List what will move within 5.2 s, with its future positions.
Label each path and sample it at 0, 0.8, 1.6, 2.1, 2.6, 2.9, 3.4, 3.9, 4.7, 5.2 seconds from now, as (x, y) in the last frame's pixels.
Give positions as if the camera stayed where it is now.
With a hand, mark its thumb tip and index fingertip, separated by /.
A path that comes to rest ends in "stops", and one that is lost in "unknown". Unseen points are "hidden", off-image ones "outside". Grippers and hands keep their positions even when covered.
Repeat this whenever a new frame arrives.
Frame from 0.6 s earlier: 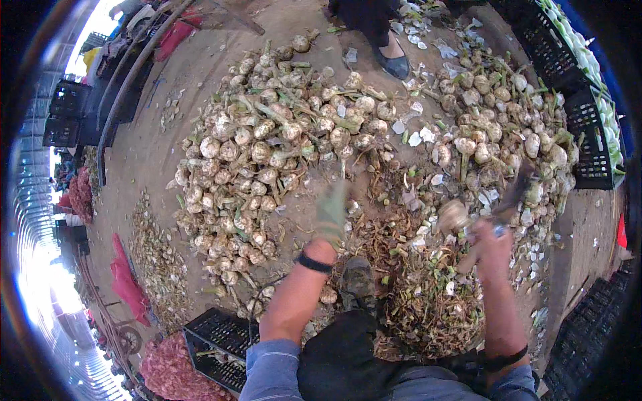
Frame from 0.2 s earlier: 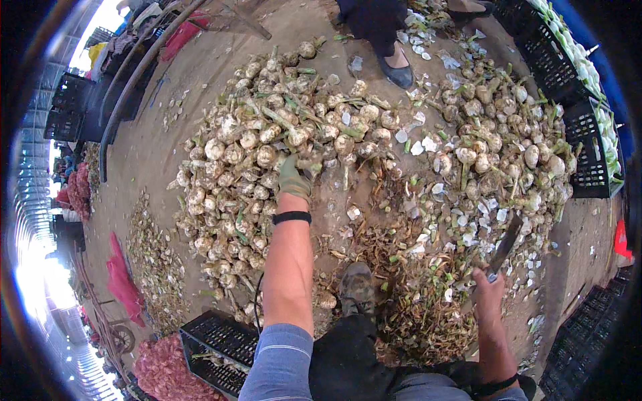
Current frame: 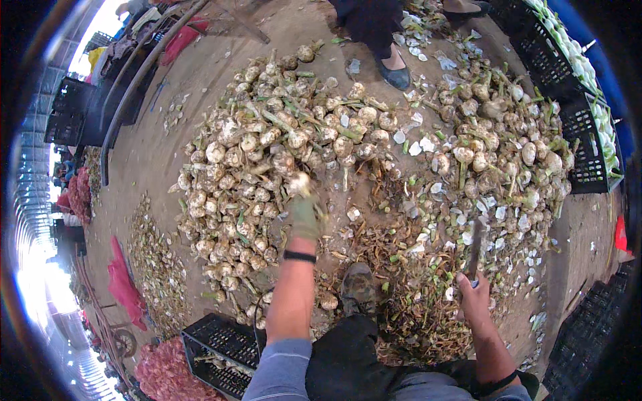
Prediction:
rusty broad-bladed knife: (475, 253) (394, 292) (446, 274) (439, 251) (416, 279) (404, 269) (432, 282) (436, 293) (440, 282) (438, 248)
garlic bulb with stalk: (299, 184) (391, 270) (386, 279) (411, 277) (384, 287) (385, 287) (462, 240) hidden hidden hidden
garlic bulb with stalk: (347, 234) (347, 234) (347, 234) (347, 234) (347, 234) (347, 234) (347, 234) (365, 202) (384, 231) (411, 272)
left hand: (312, 194)/(316, 195) (388, 283)/(400, 269) (394, 300)/(396, 282) (399, 282)/(408, 254) (391, 273)/(395, 270) (398, 278)/(396, 274) (444, 218)/(444, 214) (360, 210)/(337, 196) (383, 249)/(391, 224) (403, 284)/(408, 262)
right hand: (458, 277)/(461, 274) (406, 309)/(419, 295) (442, 286)/(449, 287) (410, 288)/(417, 277) (413, 288)/(416, 287) (415, 284)/(422, 284) (434, 295)/(439, 297) (435, 299)/(441, 297) (434, 289)/(442, 288) (420, 275)/(423, 270)

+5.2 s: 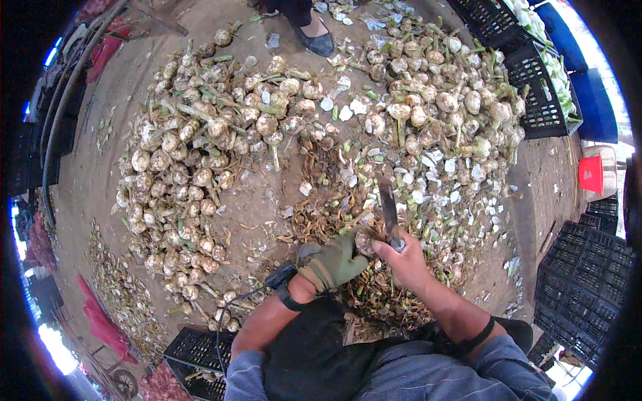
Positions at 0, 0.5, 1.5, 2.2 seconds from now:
rusty broad-bladed knife: (389, 213) (371, 236) (373, 237) (460, 270)
garlic bulb with stalk: (366, 242) (346, 236) (352, 259) (417, 320)
left hand: (359, 256)/(360, 232) (359, 253)/(359, 227) (363, 275)/(362, 262) (403, 342)/(428, 297)
right hand: (374, 243)/(377, 238) (371, 254)/(379, 247) (388, 265)/(396, 259) (417, 327)/(420, 297)

